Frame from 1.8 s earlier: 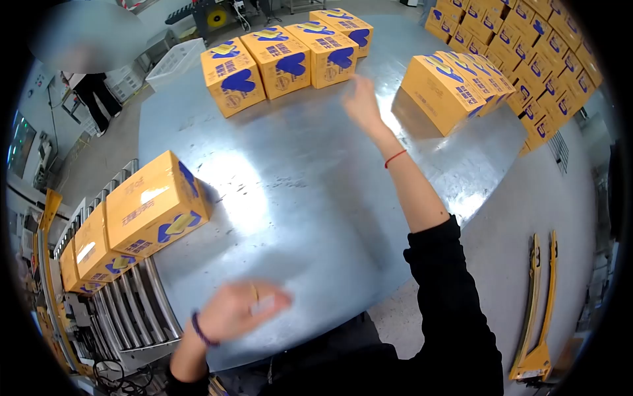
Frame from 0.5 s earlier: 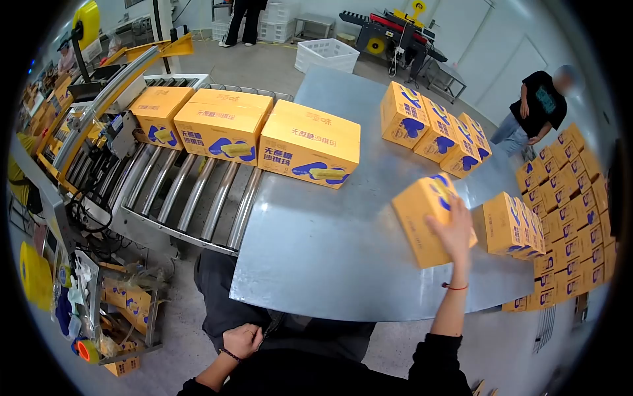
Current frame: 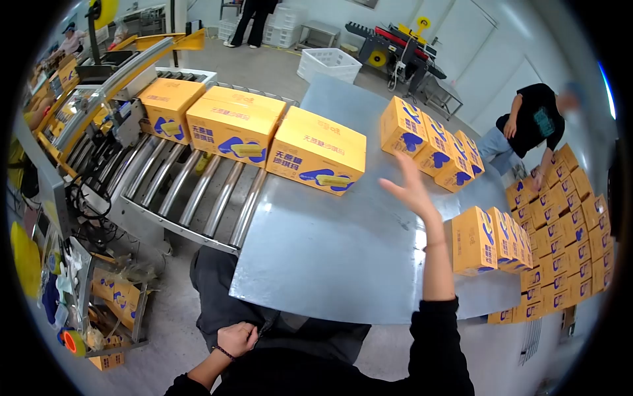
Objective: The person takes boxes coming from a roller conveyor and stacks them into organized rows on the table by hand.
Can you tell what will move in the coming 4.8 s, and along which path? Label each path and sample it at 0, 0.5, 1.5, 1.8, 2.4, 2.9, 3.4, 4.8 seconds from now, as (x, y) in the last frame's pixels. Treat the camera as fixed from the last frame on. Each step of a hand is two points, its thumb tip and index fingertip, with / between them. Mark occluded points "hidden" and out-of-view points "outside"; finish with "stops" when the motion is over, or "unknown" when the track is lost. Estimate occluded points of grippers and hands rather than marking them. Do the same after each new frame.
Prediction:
yellow carton with blue print: (318, 150) (306, 206) (290, 263) (293, 261) (294, 262) (299, 260) (310, 265) (489, 227)
yellow carton with blue print: (235, 124) (235, 124) (235, 124) (235, 124) (235, 124) (235, 124) (235, 124) (400, 178)
left hand: (256, 329)/(252, 332) (234, 320)/(239, 323) (288, 294)/(281, 279) (291, 290)/(289, 285) (287, 298)/(285, 298) (290, 289)/(281, 289) (273, 293)/(284, 297) (252, 332)/(257, 334)
right hand: (383, 183)/(396, 153) (297, 189)/(298, 172) (295, 287)/(299, 284) (295, 288)/(298, 281) (307, 281)/(296, 270) (309, 279)/(296, 267) (321, 258)/(313, 246) (391, 157)/(399, 145)

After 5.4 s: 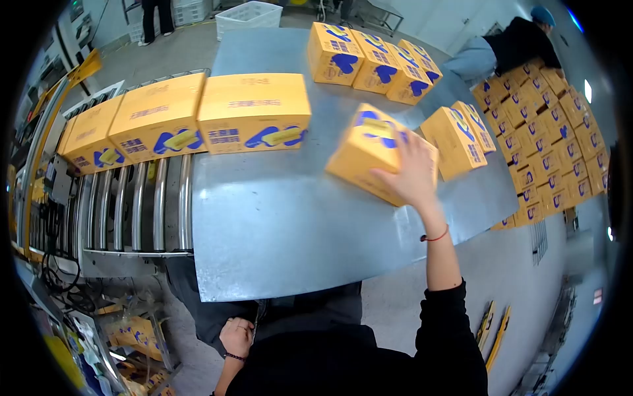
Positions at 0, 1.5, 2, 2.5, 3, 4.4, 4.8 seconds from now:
yellow carton with blue print: (381, 153) (455, 154) stops
yellow carton with blue print: (254, 112) (402, 158) (457, 89) stops
yellow carton with blue print: (158, 117) (158, 117) (158, 117) (275, 119) (310, 191) (464, 132) (464, 132)
yellow carton with blue print: (94, 136) (94, 136) (94, 136) (94, 136) (94, 136) (318, 186) (432, 196)
right hand: (373, 175)/(395, 131) (404, 166)/(427, 133) (264, 98)/(275, 65) (286, 100)/(310, 76) (312, 209)/(318, 152) (312, 195)/(320, 144) (410, 187)/(438, 162)

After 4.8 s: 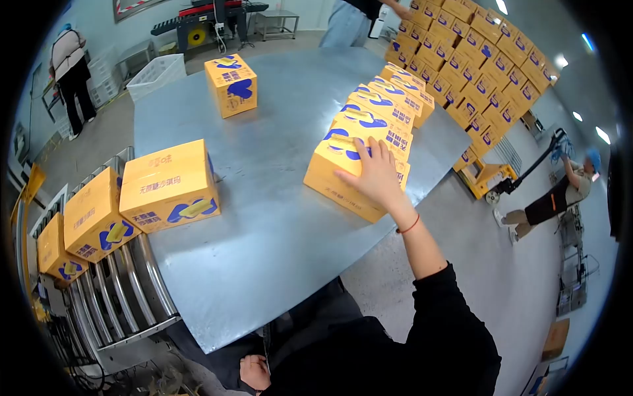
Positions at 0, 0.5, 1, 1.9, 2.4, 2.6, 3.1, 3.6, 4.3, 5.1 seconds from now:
yellow carton with blue print: (356, 176) (368, 98) stops
yellow carton with blue print: (170, 185) (170, 185) (163, 199) (367, 139) stops
yellow carton with blue print: (97, 213) (97, 213) (97, 213) (97, 213) (97, 213) (153, 180) (181, 225) (343, 190) (323, 178) (323, 178)
yellow carton with blue print: (59, 249) (59, 249) (59, 249) (59, 249) (59, 249) (59, 249) (59, 249) (59, 249) (160, 181) (174, 229)
right hand: (337, 176)/(355, 141) (295, 119)/(308, 99) (159, 200)/(159, 165) (347, 152)/(346, 127) (187, 153)/(181, 130) (134, 170)/(138, 142) (187, 256)/(158, 200) (328, 193)/(356, 149) (164, 163)/(165, 135) (219, 210)/(214, 157)

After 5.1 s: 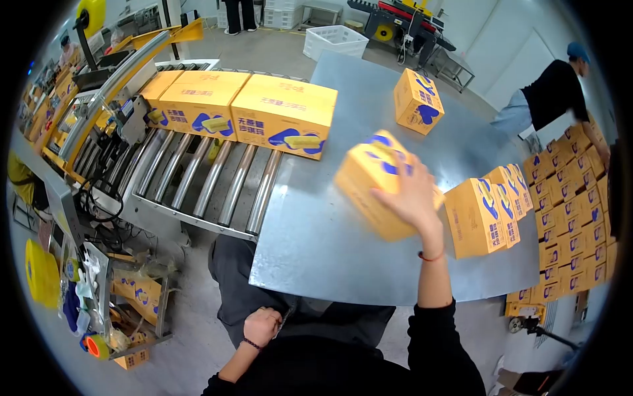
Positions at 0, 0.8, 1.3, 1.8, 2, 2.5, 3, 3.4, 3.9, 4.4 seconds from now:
yellow carton with blue print: (386, 185) (455, 235) stops
yellow carton with blue print: (285, 116) (332, 131) (316, 190) (416, 203) (437, 215) (453, 200) stops
yellow carton with blue print: (203, 102) (203, 102) (203, 102) (203, 102) (203, 102) (203, 102) (279, 190) (330, 210) (420, 207) (432, 186)
left hand: (278, 319)/(278, 321) (276, 318)/(277, 320) (277, 321)/(278, 322) (279, 320)/(279, 321) (279, 321)/(279, 322) (277, 319)/(277, 321) (277, 320)/(277, 322) (277, 322)/(277, 323) (266, 318)/(267, 320) (253, 315)/(255, 313)
right hand: (375, 192)/(399, 152) (338, 115)/(349, 98) (314, 214)/(316, 169) (404, 213)/(432, 183) (431, 222)/(458, 194) (348, 125)/(364, 101) (308, 221)/(311, 177) (326, 214)/(351, 166) (417, 201)/(447, 178) (406, 157)/(430, 148)

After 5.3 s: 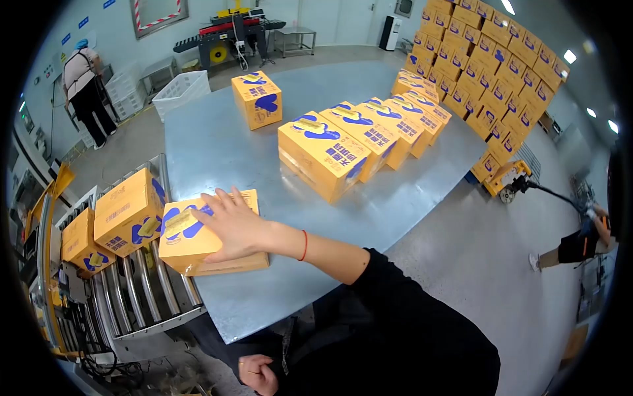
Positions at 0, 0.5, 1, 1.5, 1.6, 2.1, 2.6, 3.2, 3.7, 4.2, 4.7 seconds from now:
yellow carton with blue print: (389, 130) (389, 130) (389, 130) (389, 130) (389, 130) (379, 102) (328, 70) (321, 74) stops
yellow carton with blue print: (359, 139) (359, 139) (365, 147) (369, 146) (365, 144) (346, 108) (298, 78) stops
yellow carton with blue print: (321, 155) (321, 155) (321, 155) (321, 155) (321, 155) (305, 114) (271, 91) stops
yellow carton with blue print: (213, 233) (292, 167) (283, 171) (283, 171) (283, 171) (260, 118) (236, 99) stops
yellow carton with blue print: (129, 211) (129, 211) (129, 211) (129, 211) (129, 211) (129, 211) (129, 211) (288, 200) (343, 161) (333, 171) (391, 152)
yellow carton with blue print: (86, 241) (86, 241) (86, 241) (86, 241) (86, 241) (86, 241) (86, 241) (86, 241) (250, 216) (362, 199) (374, 181)
yellow carton with blue print: (257, 100) (257, 100) (262, 93) (201, 107) (207, 112) stops
left hand: (261, 363)/(269, 360) (308, 211)/(281, 178) (277, 108)/(280, 84) (204, 108)/(206, 91) (233, 107)/(228, 93) (265, 136)/(280, 104) (241, 104)/(246, 81) (299, 152)/(280, 162) (252, 171)/(242, 186) (351, 209)/(356, 188) (368, 180)/(363, 154)
right hand: (211, 259)/(195, 211) (362, 167)/(359, 140) (370, 173)/(381, 132) (368, 166)/(378, 127) (368, 167)/(377, 129) (343, 132)/(357, 103) (299, 86)/(303, 65) (352, 206)/(321, 178) (358, 173)/(359, 137) (358, 175)/(366, 146) (382, 155)/(395, 137)

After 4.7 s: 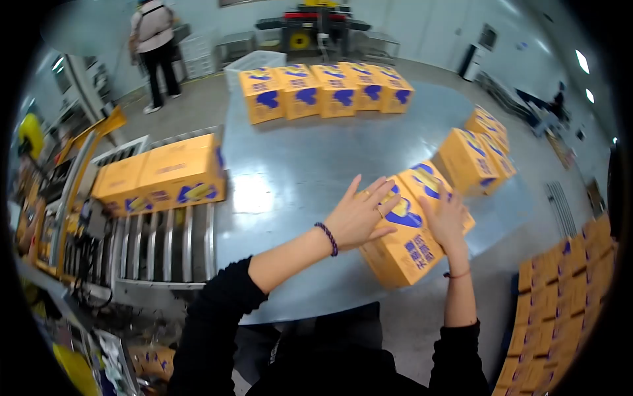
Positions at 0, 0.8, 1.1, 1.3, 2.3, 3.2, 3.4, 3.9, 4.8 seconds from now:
yellow carton with blue print: (438, 198) (426, 203) (427, 204) (444, 200) (445, 204) (464, 159) (480, 156) (465, 157) (480, 158)
yellow carton with blue print: (398, 236) (398, 236) (398, 236) (398, 236) (398, 236) (446, 164) (463, 158) (431, 172) (455, 157)
yellow carton with blue print: (183, 173) (268, 251) (324, 277) (360, 261) (359, 254) (389, 188) (419, 176) (422, 175) (426, 172)
yellow carton with blue print: (121, 185) (121, 185) (121, 185) (121, 185) (184, 243) (372, 198) (402, 187) (395, 191) (395, 191)
yellow carton with blue print: hidden (135, 179) (135, 179) (135, 179) (135, 179) (135, 179) (135, 179) (135, 179) (165, 201)
left hand: (387, 226)/(393, 195) (227, 250)/(226, 216) (295, 257)/(311, 232) (342, 237)/(354, 212) (187, 270)/(181, 239) (349, 227)/(330, 198) (380, 206)/(365, 182) (332, 247)/(335, 251) (148, 161)/(144, 164)
right hand: (420, 202)/(443, 185) (421, 203)/(441, 187) (422, 203)/(440, 187) (446, 194)/(463, 185) (442, 196)/(460, 191) (454, 163)/(468, 160) (466, 170)/(477, 167) (444, 165)/(454, 157) (444, 164)/(457, 158)

